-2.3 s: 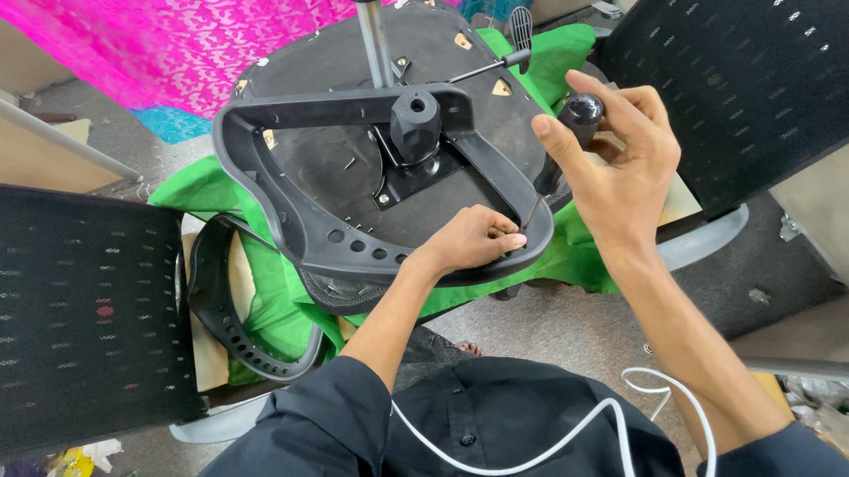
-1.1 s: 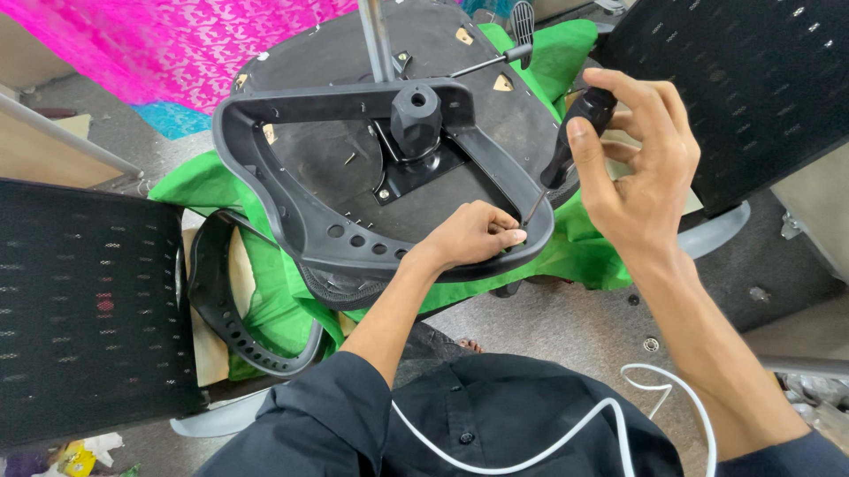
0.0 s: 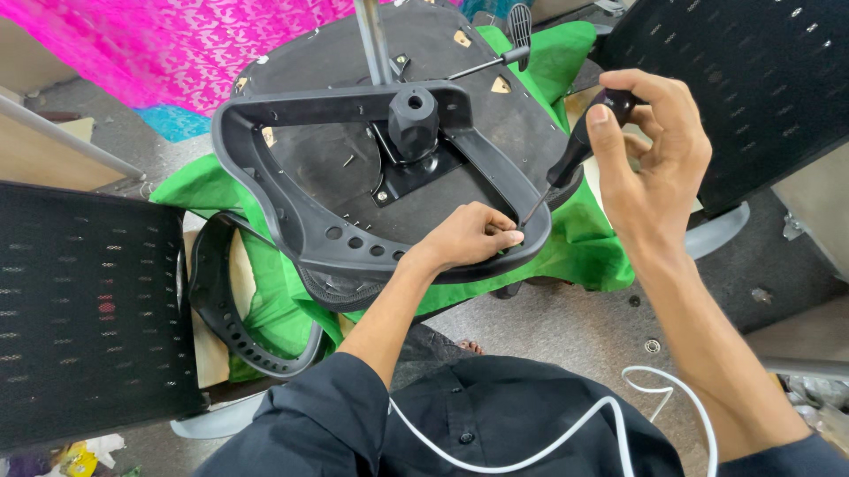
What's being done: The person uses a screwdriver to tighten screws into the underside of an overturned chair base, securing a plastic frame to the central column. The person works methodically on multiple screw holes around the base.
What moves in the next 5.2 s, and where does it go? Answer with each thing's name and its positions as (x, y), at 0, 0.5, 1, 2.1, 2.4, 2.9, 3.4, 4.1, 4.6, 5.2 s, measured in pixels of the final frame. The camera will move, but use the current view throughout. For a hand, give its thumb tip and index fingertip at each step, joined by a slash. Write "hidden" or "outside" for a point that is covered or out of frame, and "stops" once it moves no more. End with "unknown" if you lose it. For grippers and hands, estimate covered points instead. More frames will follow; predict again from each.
right hand: (596, 117)/(610, 89) (597, 114)/(603, 91) (573, 117)/(595, 93) (618, 106)/(604, 88) (616, 99)/(603, 91) (632, 109)/(611, 95) (604, 104)/(601, 98) (617, 106)/(612, 92) (609, 112)/(609, 102) (600, 113)/(597, 97)

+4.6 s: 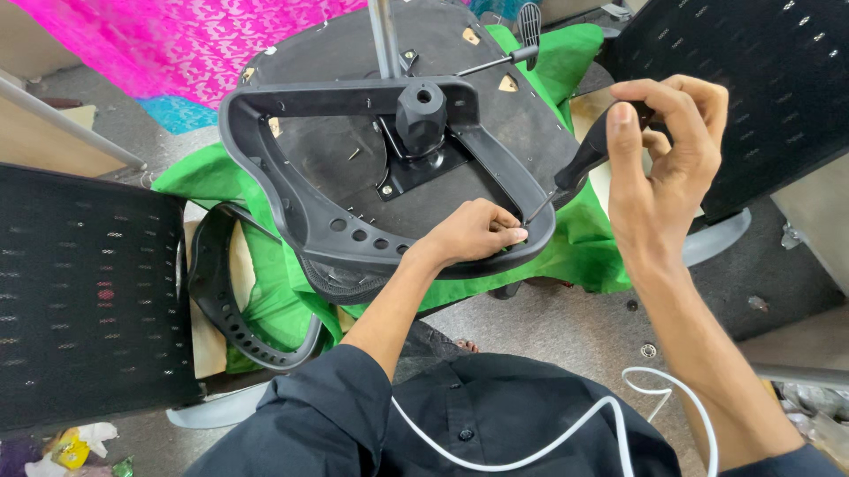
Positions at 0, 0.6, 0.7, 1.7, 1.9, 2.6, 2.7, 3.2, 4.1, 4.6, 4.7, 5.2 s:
left hand: (525, 235)/(514, 239) (524, 236)/(515, 235) (524, 236)/(514, 236) (524, 236)/(514, 239) (523, 236)/(512, 239) (522, 235)/(513, 238) (523, 235)/(515, 236) (524, 237)/(513, 241) (521, 232)/(518, 224) stops
right hand: (618, 114)/(618, 105) (610, 116)/(607, 100) (596, 111)/(603, 100) (641, 125)/(621, 90) (614, 119)/(612, 99) (618, 115)/(627, 88) (608, 125)/(631, 108) (599, 128)/(638, 79) (589, 139)/(627, 90) (605, 142)/(637, 86) (584, 145)/(630, 89) (606, 145)/(645, 88)

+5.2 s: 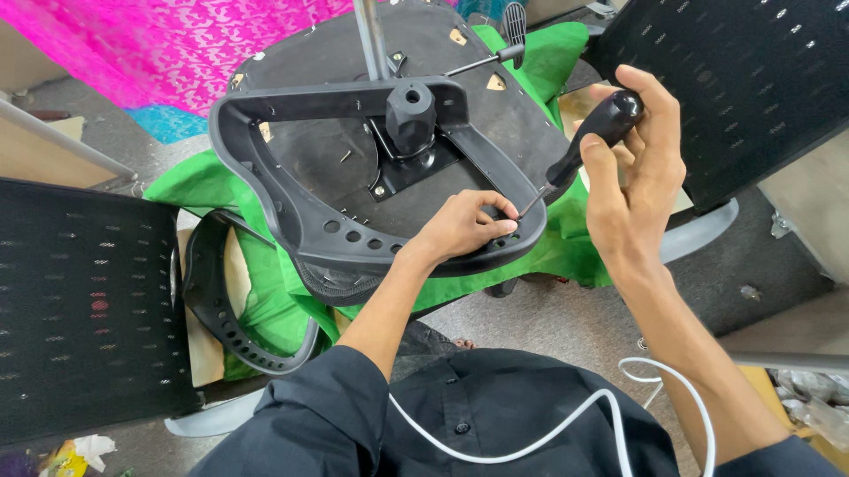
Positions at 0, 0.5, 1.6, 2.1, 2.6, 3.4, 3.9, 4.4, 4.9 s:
right hand: (591, 138)/(627, 81) (600, 142)/(633, 66) (570, 129)/(608, 77) (595, 129)/(615, 87) (594, 125)/(602, 87) (614, 132)/(613, 89) (600, 137)/(622, 85) (579, 141)/(621, 86) (600, 133)/(658, 77)

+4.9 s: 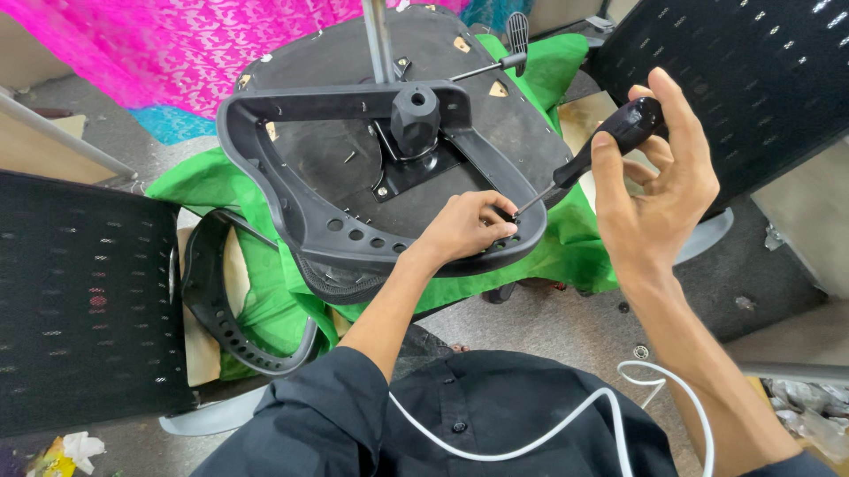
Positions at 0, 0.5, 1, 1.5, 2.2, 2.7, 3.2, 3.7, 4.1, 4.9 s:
black-handled screwdriver: (592, 152) (571, 152) (509, 165) (495, 150) (494, 151) (501, 147) (497, 133) (400, 134) (310, 159) (284, 165)
grey plastic armrest frame with holes: (340, 229) (340, 229) (340, 229) (340, 229) (335, 252) (367, 257) (451, 248) (427, 234) (431, 223) (387, 239)
left hand: (513, 229)/(513, 213) (477, 214)/(473, 207) (364, 205)/(367, 194) (309, 204)/(314, 191) (271, 192)/(299, 203) (314, 225)/(319, 224) (408, 254)/(410, 257) (396, 247)/(408, 265) (332, 240)/(336, 280) (333, 218)/(329, 212)
right hand: (602, 137)/(659, 85) (590, 136)/(644, 90) (520, 150)/(558, 101) (504, 141)/(550, 94) (504, 133)/(542, 94) (512, 132)/(550, 94) (513, 116)/(552, 74) (394, 127)/(414, 74) (295, 170)/(299, 112) (274, 181)/(270, 118)

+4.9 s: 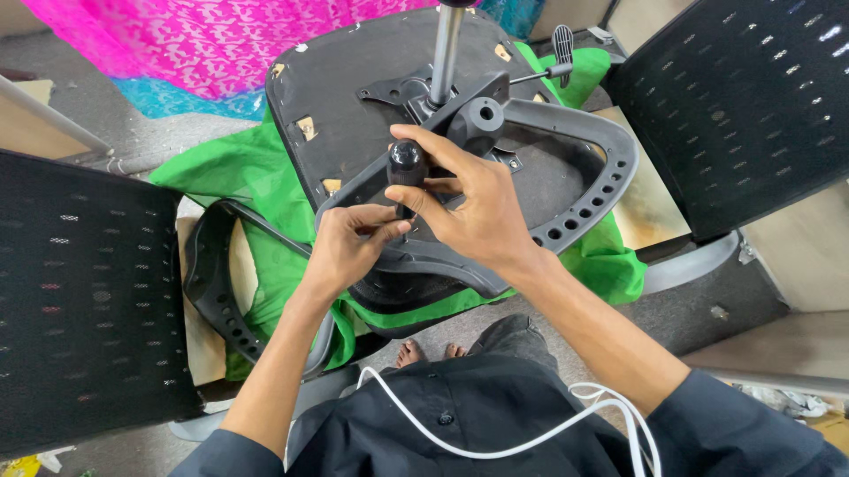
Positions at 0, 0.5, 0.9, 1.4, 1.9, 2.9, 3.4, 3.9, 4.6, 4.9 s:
black-handled screwdriver: (405, 178) (393, 182) (392, 185) (410, 201) (398, 212) (387, 219) (381, 214) (382, 230) (386, 230) (390, 224)
left hand: (405, 226)/(397, 219) (402, 228)/(393, 221) (403, 233)/(395, 221) (414, 238)/(409, 222) (412, 242)/(404, 236) (413, 241)/(396, 236) (414, 240)/(390, 238) (411, 250)/(392, 256) (416, 249)/(388, 254) (422, 247)/(396, 243)
right hand: (391, 194)/(397, 128) (391, 201)/(376, 149) (399, 214)/(370, 175) (405, 170)/(400, 206) (388, 186)/(379, 206) (380, 188)/(379, 219) (379, 183)/(371, 211) (371, 209)/(374, 241) (374, 208)/(376, 240) (384, 197)/(381, 231)

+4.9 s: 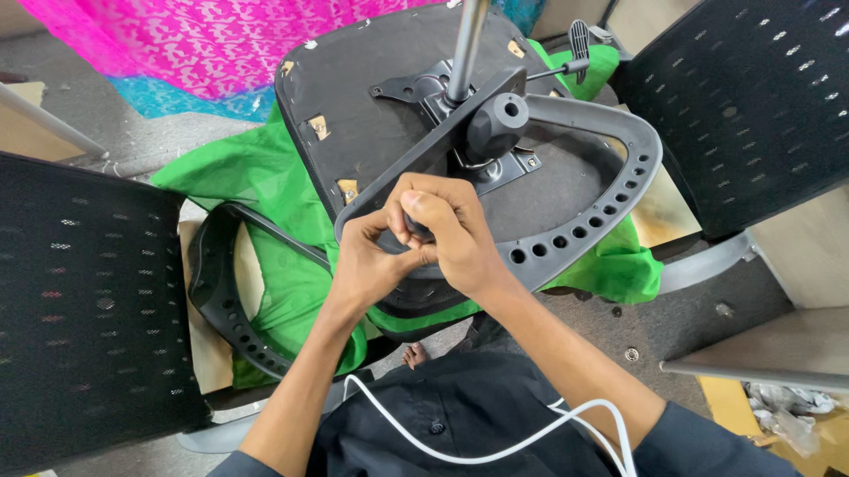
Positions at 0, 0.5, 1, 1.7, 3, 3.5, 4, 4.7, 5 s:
black-handled screwdriver: (417, 225) (419, 208) (420, 227) (423, 208) (412, 213) (437, 211) (444, 199) (434, 191) (441, 196)
left hand: (439, 249)/(413, 245) (430, 240)/(417, 229) (423, 249)/(416, 250) (430, 237)/(417, 236) (418, 252)/(411, 224) (417, 244)/(415, 219) (433, 240)/(424, 209) (432, 228)/(421, 200) (433, 236)/(413, 216)
right hand: (413, 198)/(407, 233) (422, 171)/(405, 209) (410, 204)/(405, 240) (419, 171)/(407, 214) (407, 241)/(396, 180) (412, 247)/(418, 184) (439, 219)/(428, 172) (431, 213)/(423, 175) (420, 221)/(430, 179)

